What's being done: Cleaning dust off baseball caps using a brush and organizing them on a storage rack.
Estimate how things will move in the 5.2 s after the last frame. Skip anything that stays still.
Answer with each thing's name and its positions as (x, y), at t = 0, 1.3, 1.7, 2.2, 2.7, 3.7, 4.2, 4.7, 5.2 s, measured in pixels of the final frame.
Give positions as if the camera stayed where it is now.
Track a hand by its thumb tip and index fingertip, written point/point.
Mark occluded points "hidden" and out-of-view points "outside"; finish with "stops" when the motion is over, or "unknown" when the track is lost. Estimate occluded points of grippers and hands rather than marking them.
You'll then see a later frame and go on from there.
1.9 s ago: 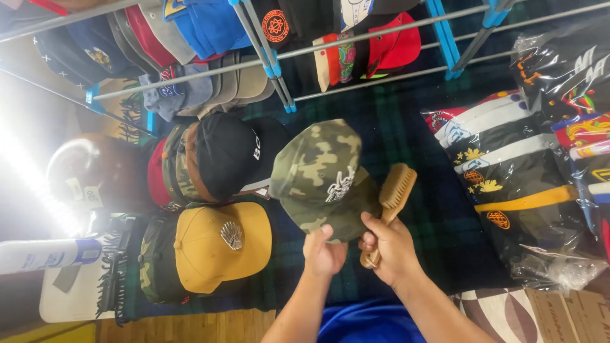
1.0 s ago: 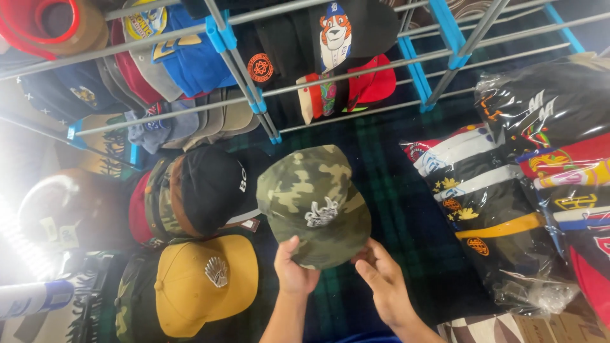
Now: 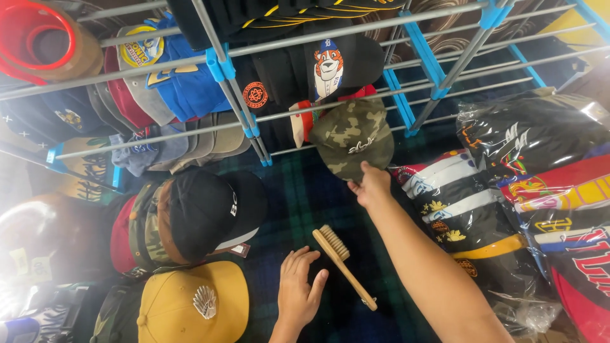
green camouflage cap with white emblem: (353, 136) (377, 103) (370, 106) (378, 105) stops
wooden brush: (344, 268) (344, 268) (344, 268) (344, 268) (344, 268) (340, 268) (338, 269) (353, 260) (386, 237)
mustard yellow cap: (194, 305) (194, 305) (194, 305) (194, 305) (207, 302) (296, 233) (284, 233) stops
left hand: (325, 270)/(319, 256) (323, 267)/(319, 257) (324, 262)/(320, 255) (262, 288)/(258, 279) (183, 318)/(140, 315) (303, 323)/(279, 265) (261, 284)/(261, 255) (256, 283)/(266, 252) (256, 288)/(257, 252)
right hand: (363, 161)/(366, 163) (399, 109)/(392, 89) (375, 111)/(380, 79) (327, 195)/(328, 177) (241, 293)/(242, 262) (312, 268)/(311, 254) (344, 282)/(347, 253) (362, 262)/(362, 267) (392, 237)/(396, 239)

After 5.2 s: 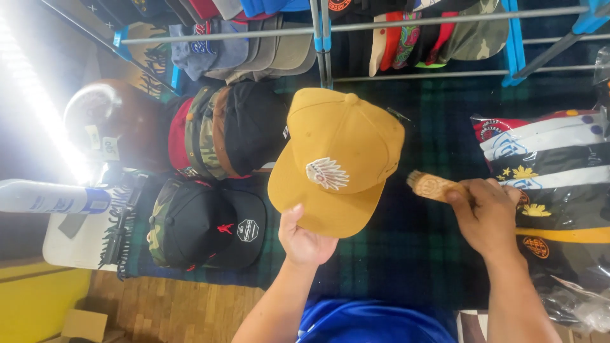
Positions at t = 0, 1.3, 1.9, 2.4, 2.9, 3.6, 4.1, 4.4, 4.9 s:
wooden brush: (442, 190) (365, 213) (378, 172) (412, 179) (396, 192) (414, 211) (399, 196) (351, 240) (346, 246)
mustard yellow cap: (335, 162) (364, 163) (354, 182) (330, 181) (332, 186) (280, 200) (328, 193) (320, 181) (319, 178)
left hand: (301, 204)/(308, 171) (352, 237)/(373, 223) (323, 251)/(349, 210) (275, 221)/(312, 188) (273, 219)/(304, 179) (311, 179)/(348, 179) (326, 184)/(366, 187) (326, 183)/(365, 187) (313, 185)/(348, 190)
right hand: (453, 190)/(455, 193) (377, 226)/(378, 210) (387, 190)/(389, 170) (439, 193)/(436, 182) (415, 209)/(411, 200) (434, 223)/(427, 206) (401, 214)/(413, 199) (361, 260)/(363, 247) (357, 265)/(360, 247)

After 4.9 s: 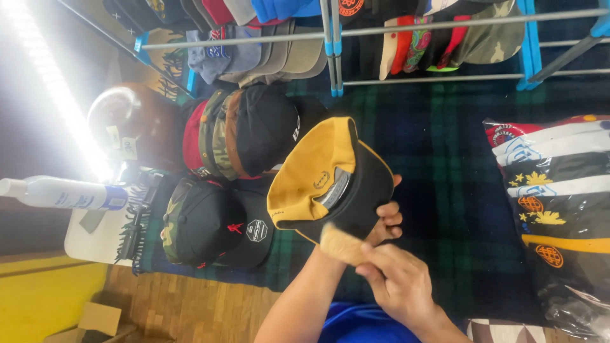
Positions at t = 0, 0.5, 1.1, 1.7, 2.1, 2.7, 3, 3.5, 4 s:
wooden brush: (351, 250) (406, 194) (431, 165) (342, 278) (370, 218) (370, 223) (371, 226) (371, 230) (367, 224)
mustard yellow cap: (326, 181) (332, 195) (337, 206) (311, 193) (313, 182) (410, 173) (421, 172) (445, 161) (487, 87)
left hand: (320, 189)/(354, 194) (336, 181)/(386, 191) (333, 194)/(388, 206) (339, 184)/(372, 186) (318, 186)/(325, 168) (392, 217)/(374, 199) (395, 211)/(381, 191) (360, 213)/(357, 200) (338, 217)/(336, 207)
right hand: (360, 269)/(364, 251) (414, 210)/(423, 197) (431, 182)/(445, 167) (363, 296)/(358, 279) (399, 243)/(383, 231) (414, 225)/(413, 216) (418, 228)/(418, 217) (498, 200)/(486, 182) (477, 130)/(505, 118)

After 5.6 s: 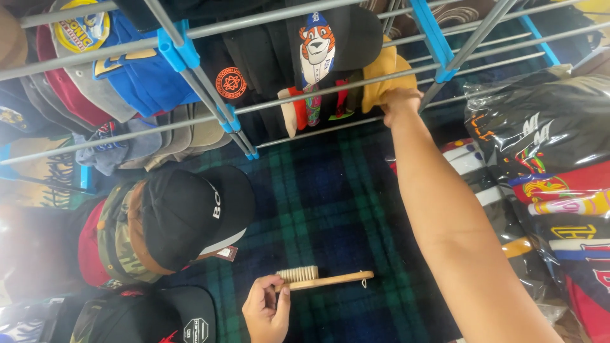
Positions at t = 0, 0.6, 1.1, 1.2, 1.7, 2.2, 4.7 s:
plastic-wrapped bundle of caps with red brim: (558, 195) (558, 195) (558, 195) (558, 195) (534, 196) (544, 195) (502, 120)
left hand: (287, 285)/(282, 279) (287, 286)/(284, 280) (336, 261)/(324, 243) (430, 238)/(401, 180) (607, 129)/(547, 67) outside/(580, 101) (272, 211)/(236, 180)
right hand: (390, 116)/(390, 103) (368, 116)/(394, 96) (594, 300)/outside outside outside outside (432, 265)/(459, 210)

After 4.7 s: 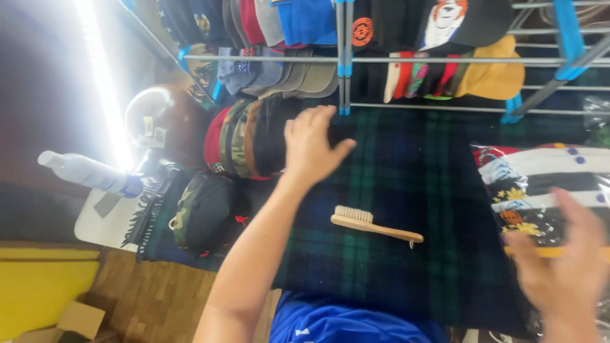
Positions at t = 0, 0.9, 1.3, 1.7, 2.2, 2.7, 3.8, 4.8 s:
black BOKS cap: (278, 131) (300, 129) (293, 143) (289, 141) (308, 142) (393, 151) (377, 175) (390, 199)
stack of red, camouflage and black caps: (234, 139) (239, 119) (242, 124) (239, 135) (257, 127) (338, 137) (339, 153) (339, 153)
left hand: (350, 147)/(334, 110) (305, 128)/(265, 99) (270, 116)/(226, 109) (256, 111)/(214, 118) (277, 120)/(252, 115) (361, 129)/(321, 113) (338, 198)/(351, 180) (325, 225)/(372, 205)
right hand: (484, 226)/(530, 185) (318, 132)/(337, 124) (313, 146)/(332, 138) (304, 147)/(325, 135) (321, 148)/(340, 130) (406, 165)/(437, 154) (377, 250)/(388, 229) (393, 257)/(403, 239)

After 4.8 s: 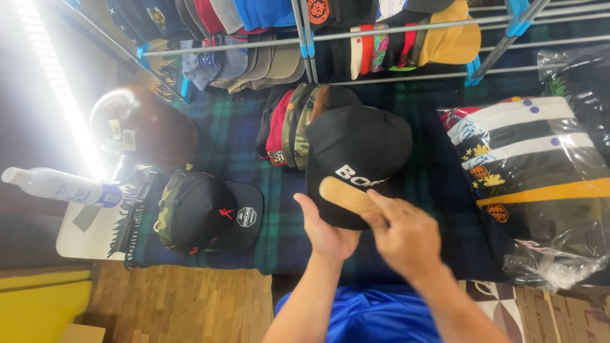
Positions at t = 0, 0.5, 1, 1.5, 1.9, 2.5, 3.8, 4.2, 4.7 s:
wooden brush: (357, 201) (373, 218) (354, 190) (407, 201) (419, 174) (440, 181) (420, 157) (422, 159) (447, 174)
black BOKS cap: (356, 162) (346, 172) (375, 168) (343, 173) (355, 182) (347, 184) (350, 194) (351, 197) (356, 202)
left hand: (296, 193)/(338, 169) (279, 197)/(324, 168) (321, 205)/(368, 188) (276, 197)/(321, 170) (288, 200)/(332, 180) (281, 201)/(327, 179) (316, 219)/(325, 189) (305, 220)/(329, 196) (315, 210)/(333, 195)
right hand: (362, 213)/(370, 195) (390, 222)/(390, 209) (363, 208)/(371, 189) (418, 212)/(422, 203) (430, 188)/(441, 172) (446, 198)/(455, 186) (438, 167)/(442, 163) (439, 171)/(439, 166) (456, 192)/(448, 189)

